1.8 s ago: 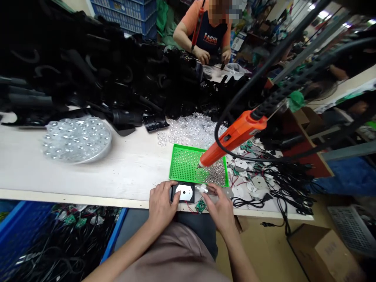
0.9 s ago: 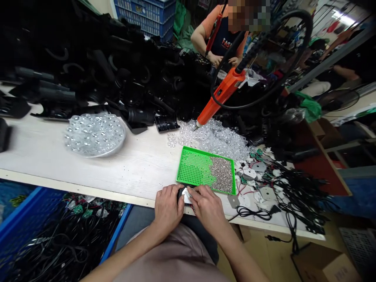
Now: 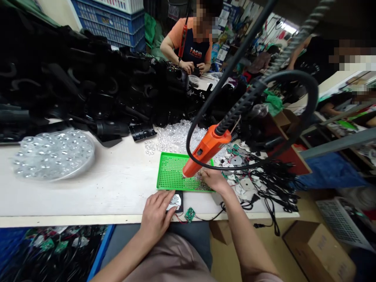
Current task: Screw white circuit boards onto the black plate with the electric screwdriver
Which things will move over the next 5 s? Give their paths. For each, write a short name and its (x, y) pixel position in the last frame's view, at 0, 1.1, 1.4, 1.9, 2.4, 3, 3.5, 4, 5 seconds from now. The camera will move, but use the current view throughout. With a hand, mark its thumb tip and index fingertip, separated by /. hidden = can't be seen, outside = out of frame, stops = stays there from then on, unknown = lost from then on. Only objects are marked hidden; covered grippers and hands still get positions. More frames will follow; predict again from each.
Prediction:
orange electric screwdriver: (207, 150) (207, 150) (178, 107) (243, 172) (217, 175) (218, 175) (240, 182) (249, 196) hidden
left hand: (173, 206)/(176, 192) (176, 207)/(176, 192) (173, 206)/(176, 197) (174, 205)/(176, 196) (174, 203)/(176, 194) (173, 205)/(175, 194) (175, 208)/(177, 207) (174, 212)/(175, 200) (172, 204)/(173, 197)

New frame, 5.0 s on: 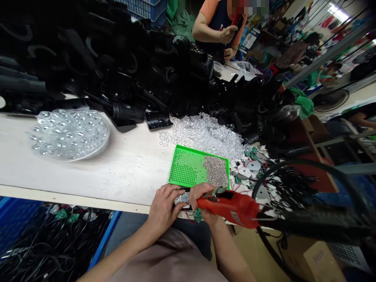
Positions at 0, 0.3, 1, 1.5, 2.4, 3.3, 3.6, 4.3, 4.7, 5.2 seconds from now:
orange electric screwdriver: hidden hidden (228, 175) (224, 198) (226, 227) (269, 176) (236, 198) (213, 207) (284, 205) (235, 174)
left hand: (182, 200)/(184, 193) (184, 201)/(185, 193) (182, 199)/(175, 186) (182, 200)/(176, 188) (180, 200)/(178, 190) (186, 201)/(178, 189) stops

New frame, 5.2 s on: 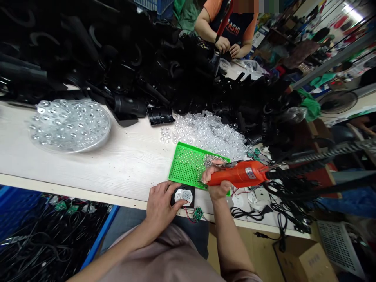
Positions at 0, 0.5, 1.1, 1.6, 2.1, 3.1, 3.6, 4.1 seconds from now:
orange electric screwdriver: (238, 175) (235, 178) (245, 210) (231, 208) (277, 194) (292, 168) stops
white board and motor assembly with cord: (183, 197) (183, 196) (184, 196) (183, 196) (184, 197) (219, 202) (204, 226) (60, 251)
left hand: (183, 199)/(180, 186) (184, 199)/(180, 185) (185, 199)/(180, 185) (183, 198)/(180, 186) (183, 208)/(181, 183) (189, 214)/(191, 188) (203, 241)/(210, 214) outside/(100, 225)
right hand: (227, 184)/(214, 164) (222, 185)/(211, 165) (233, 216)/(210, 178) (217, 215)/(198, 198) (221, 209)/(215, 182) (222, 202)/(215, 193) (264, 220)/(256, 216) (240, 237)/(243, 216)

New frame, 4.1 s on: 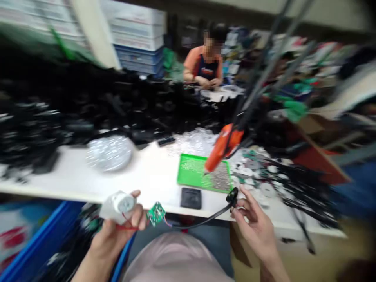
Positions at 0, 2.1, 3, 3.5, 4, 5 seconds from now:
clear plastic lens cluster: hidden (206, 154) (188, 196) (190, 191) stops
left hand: (107, 223)/(136, 197) (164, 209)/(173, 205) (180, 204)/(184, 203) unknown
right hand: (234, 211)/(235, 195) (204, 149)/(202, 154) (191, 204)/(187, 196) (272, 195)/(264, 194) (282, 192)/(278, 191) (304, 180)/(301, 189)

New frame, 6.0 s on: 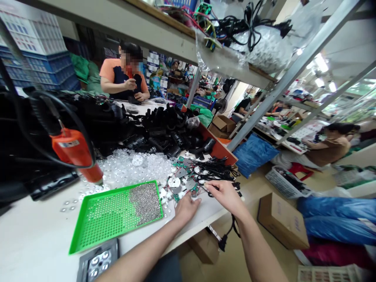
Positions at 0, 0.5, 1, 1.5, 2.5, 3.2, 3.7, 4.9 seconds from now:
black square plate: (98, 263) (98, 263) (98, 263) (98, 263) (98, 263) (97, 274) (103, 273) (105, 268)
white board and motor assembly with cord: (188, 196) (190, 212) (179, 227) (177, 241) (141, 236) outside (97, 272) (101, 271)
left hand: (199, 200)/(195, 198) (187, 183)/(190, 191) (175, 197)/(180, 184) (184, 206)/(181, 190) (133, 239)/(137, 231) outside/(72, 276) outside/(87, 262) (89, 278)/(88, 262)
right hand: (206, 185)/(202, 190) (225, 190)/(221, 191) (225, 172)/(219, 169) (237, 168)/(231, 163) (161, 234)/(157, 205) outside outside/(93, 281) outside/(99, 277)

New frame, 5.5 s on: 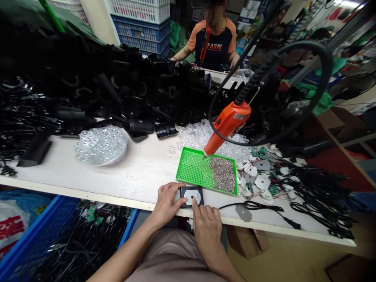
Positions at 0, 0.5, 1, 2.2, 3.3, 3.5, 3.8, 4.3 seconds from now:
left hand: (184, 198)/(185, 186) (184, 198)/(185, 188) (193, 213)/(187, 187) (190, 197)/(188, 187) (189, 197)/(189, 187) (186, 199)/(189, 185) (188, 202)/(188, 185) (188, 201)/(188, 185)
right hand: (199, 211)/(193, 200) (196, 209)/(193, 200) (197, 207)/(196, 200) (210, 220)/(203, 220) (201, 198)/(200, 191) (196, 199)/(196, 191) (191, 198)/(195, 192) (189, 196)/(195, 195)

